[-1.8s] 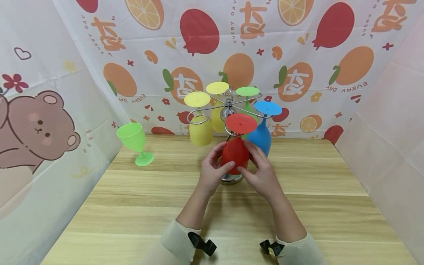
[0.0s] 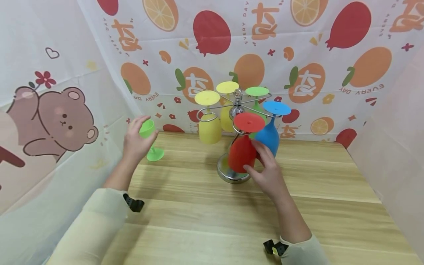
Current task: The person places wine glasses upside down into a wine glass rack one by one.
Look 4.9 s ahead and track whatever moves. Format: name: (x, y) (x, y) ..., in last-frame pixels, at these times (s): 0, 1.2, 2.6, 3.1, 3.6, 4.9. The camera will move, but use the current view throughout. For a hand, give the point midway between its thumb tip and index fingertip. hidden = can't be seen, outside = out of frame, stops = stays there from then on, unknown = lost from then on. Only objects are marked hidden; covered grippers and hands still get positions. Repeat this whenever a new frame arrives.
light green plastic wine glass: (149, 135) (152, 134) (157, 153) (176, 156) (185, 150) (207, 149)
left hand: (143, 124) (144, 126) (141, 131) (158, 140) (167, 138) (188, 140)

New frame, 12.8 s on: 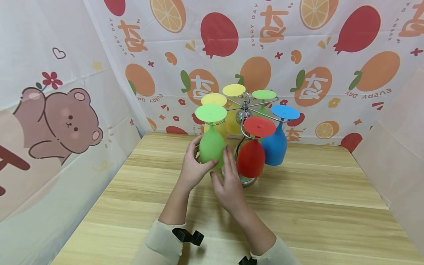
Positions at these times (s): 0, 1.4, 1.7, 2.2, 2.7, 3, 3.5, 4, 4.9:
light green plastic wine glass: (213, 144) (215, 146) (215, 146) (216, 147) (217, 147) (217, 144) (217, 143) (220, 145) (221, 148)
left hand: (199, 147) (201, 148) (201, 149) (202, 151) (203, 150) (202, 147) (203, 145) (206, 149) (208, 151)

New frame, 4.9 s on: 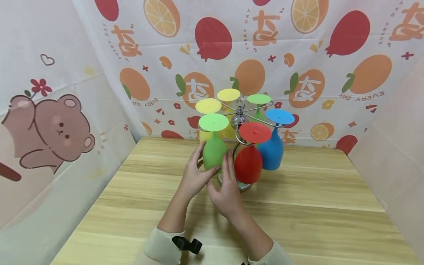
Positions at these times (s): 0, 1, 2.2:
right hand: (205, 166) (206, 164) (239, 159)

